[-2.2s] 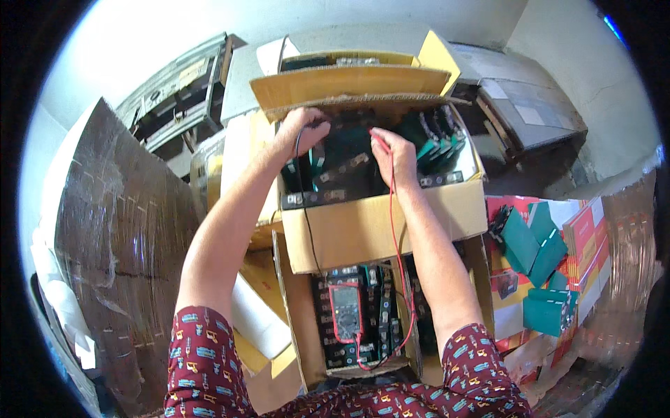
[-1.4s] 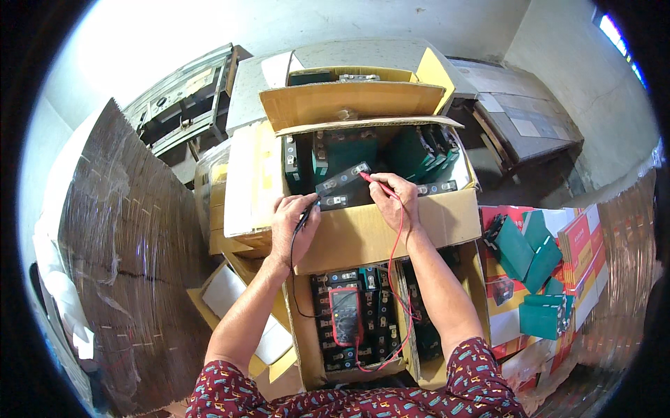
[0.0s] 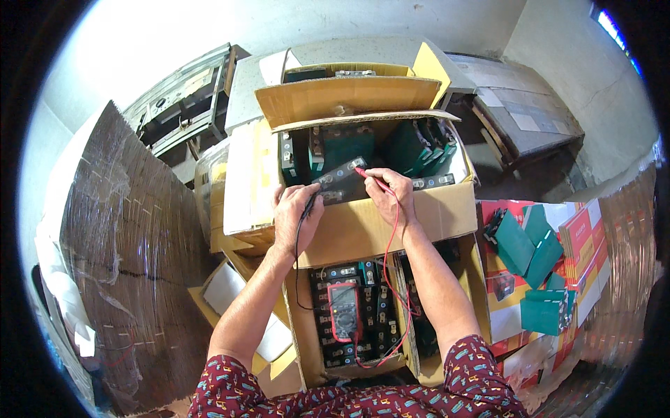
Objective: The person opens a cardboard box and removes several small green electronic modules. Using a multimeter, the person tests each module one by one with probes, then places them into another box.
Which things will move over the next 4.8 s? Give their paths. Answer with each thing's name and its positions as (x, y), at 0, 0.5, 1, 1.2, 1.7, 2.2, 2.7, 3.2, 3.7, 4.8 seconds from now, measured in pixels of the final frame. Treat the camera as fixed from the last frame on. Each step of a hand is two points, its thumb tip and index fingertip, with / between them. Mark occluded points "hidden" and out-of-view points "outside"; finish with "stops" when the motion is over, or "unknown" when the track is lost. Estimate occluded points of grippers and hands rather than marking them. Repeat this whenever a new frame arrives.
red test probe: (373, 180) (376, 177) (374, 174) (375, 174) (375, 174) (377, 173) (438, 163) (456, 155) stops
black test probe: (310, 204) (312, 198) (312, 190) (312, 179) (313, 173) (314, 173) (319, 164) (406, 114) (417, 116) (420, 117)
left hand: (319, 199)/(317, 187) (322, 193)/(319, 181) (321, 190)/(320, 180) (324, 182)/(322, 175) (323, 177)/(320, 169) (326, 177)/(321, 171) (341, 164)/(341, 157) (420, 121)/(422, 115) (430, 120)/(429, 113) (433, 123)/(429, 116)
right hand: (369, 180)/(368, 175) (370, 176)/(368, 171) (370, 176)/(368, 170) (371, 176)/(368, 170) (371, 175)/(369, 170) (372, 175)/(369, 170) (435, 162)/(435, 157) (453, 150)/(454, 145) stops

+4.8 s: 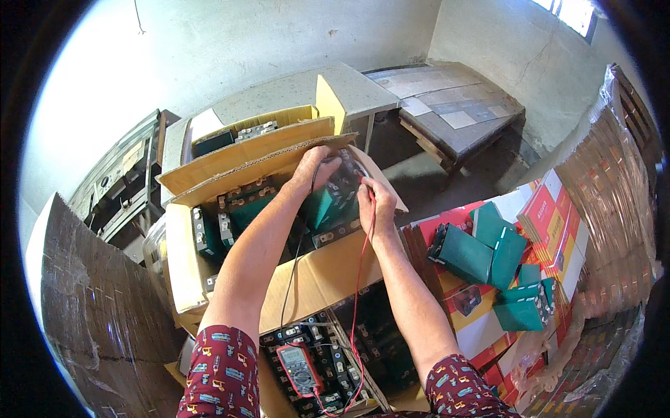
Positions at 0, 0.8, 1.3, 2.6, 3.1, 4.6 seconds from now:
left hand: (340, 161)/(336, 155) (338, 144)/(341, 145) (343, 150)/(336, 146) (346, 143)/(349, 139) (343, 156)/(344, 145) (330, 167)/(329, 159)

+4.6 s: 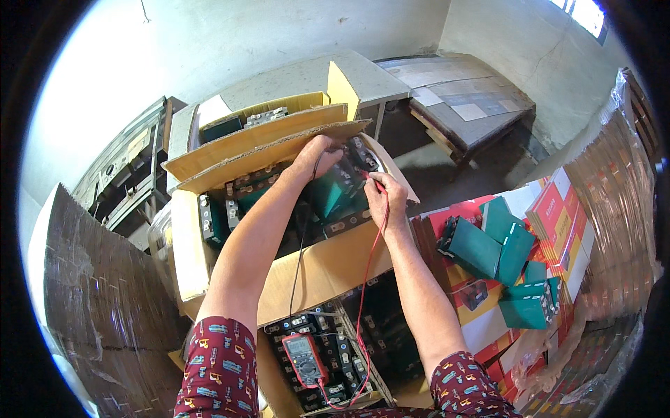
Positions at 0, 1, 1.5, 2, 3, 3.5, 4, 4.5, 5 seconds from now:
red test probe: (375, 183) (360, 174) (384, 175) (371, 180) (362, 185) (364, 184) (374, 178) stops
black test probe: (330, 148) (311, 141) (339, 142) (316, 145) (314, 150) (316, 149) (329, 136) (322, 136) (323, 137)
left hand: (342, 154)/(341, 146) (340, 144)/(336, 140) (348, 142)/(344, 139) (329, 151)/(326, 144) (324, 155)/(322, 150) (326, 154)/(323, 149) (338, 143)/(337, 136) (329, 139)/(331, 132) (331, 144)/(334, 129)
right hand: (369, 180)/(371, 174) (366, 174)/(367, 167) (373, 172)/(374, 167) (367, 180)/(368, 174) (358, 185)/(358, 179) (359, 185)/(359, 177) (368, 179)/(368, 172) (363, 176)/(363, 170) (361, 178)/(362, 173)

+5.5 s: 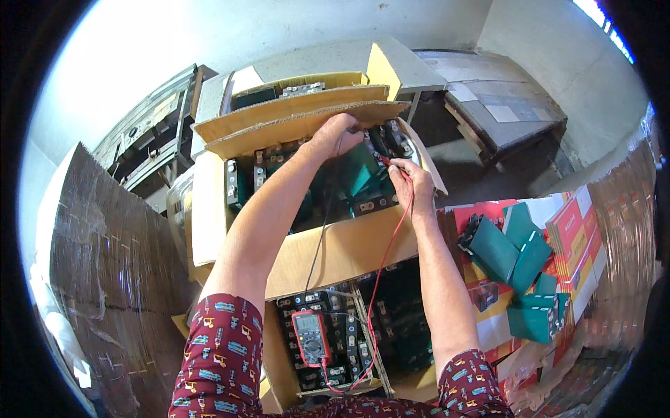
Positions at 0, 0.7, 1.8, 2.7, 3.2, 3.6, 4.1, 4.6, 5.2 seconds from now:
red test probe: (396, 168) (427, 173) (419, 210) (422, 202) (424, 208) (368, 236) (444, 300) (471, 378) (382, 359)
black test probe: (352, 129) (337, 233) (346, 226) (354, 213) (354, 238) (249, 268) (245, 330) (307, 379) (264, 375)
left hand: (362, 137)/(358, 128) (352, 224)/(351, 212) (360, 222)/(359, 211) (364, 213)/(363, 203) (364, 234)/(366, 221) (256, 258)/(255, 247) (244, 335)/(243, 323) (315, 381)/(318, 371) (265, 379)/(264, 366)
right hand: (391, 167)/(392, 159) (421, 170)/(421, 165) (413, 206)/(413, 202) (418, 200)/(414, 197) (418, 206)/(418, 203) (357, 233)/(354, 224) (450, 315)/(451, 299) (477, 383)/(474, 375) (401, 375)/(402, 354)

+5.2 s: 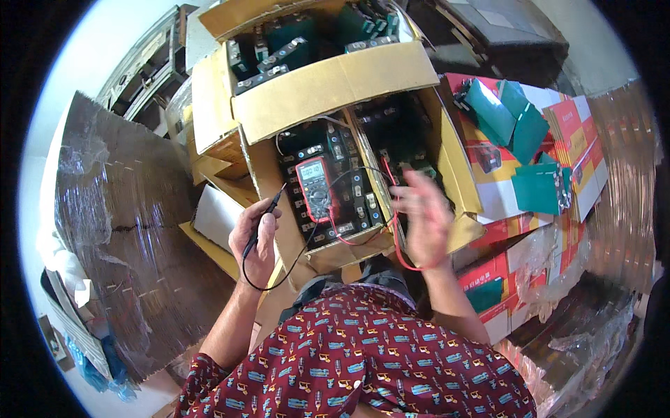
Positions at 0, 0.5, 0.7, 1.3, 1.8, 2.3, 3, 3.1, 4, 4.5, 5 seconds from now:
red digital multimeter: (316, 189) (317, 181) (329, 191) (330, 53) (339, 54) (379, 89) (509, 170) (522, 169) (490, 165) (497, 169) (497, 169)
red test probe: (392, 178) (334, 175) (340, 178) (347, 30) (354, 41) (388, 108) (511, 197) (517, 196) (482, 168) (513, 198) (540, 329)
black test probe: (268, 212) (252, 239) (253, 229) (262, 200) (274, 201) (279, 201) (304, 212) (274, 196) (165, 199) (236, 184) (275, 132)
left hand: (269, 216)/(268, 203) (255, 236)/(255, 225) (255, 231)/(256, 219) (264, 207)/(266, 194) (275, 204)/(277, 193) (279, 203)/(281, 191) (315, 199)/(320, 190) (284, 180)/(291, 169) (170, 201)/(162, 189) (230, 194)/(233, 182) (262, 136)/(276, 119)
right hand: (414, 195)/(412, 173) (312, 200)/(321, 160) (321, 210)/(340, 161) (332, 66)/(344, 25) (325, 80)/(354, 32) (368, 115)/(403, 82) (523, 174)/(512, 171) (538, 181)/(528, 166) (479, 174)/(505, 168) (512, 194)/(521, 182) (548, 314)/(561, 311)

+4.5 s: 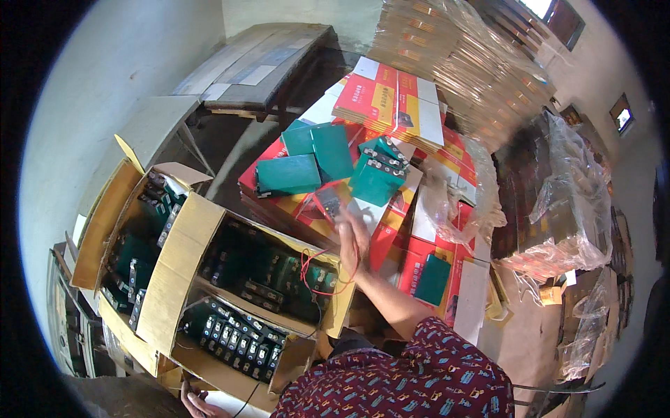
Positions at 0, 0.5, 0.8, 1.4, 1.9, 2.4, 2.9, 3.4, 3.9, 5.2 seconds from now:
red test probe: (349, 225) (467, 284) (497, 311) (435, 217) (417, 194) (414, 189) (413, 188) (414, 188) (414, 189) (412, 181)
black test probe: (186, 387) (170, 344) (172, 330) (289, 257) (371, 191) (371, 189) (370, 190) (370, 190) (374, 192) (373, 177)
left hand: (188, 396)/(184, 386) (166, 353)/(164, 334) (165, 340)/(165, 318) (284, 274)/(279, 259) (375, 193)/(372, 180) (376, 190)/(372, 177) (374, 190)/(370, 178) (375, 191)/(371, 179) (378, 193)/(374, 179) (377, 179)/(371, 167)
right hand: (343, 224)/(343, 207) (460, 269)/(470, 254) (491, 308)/(502, 292) (433, 216)/(430, 206) (412, 192)/(410, 186) (410, 189)/(409, 183) (409, 186)/(407, 179) (409, 188)/(408, 181) (410, 187)/(408, 181) (408, 180)/(407, 174)

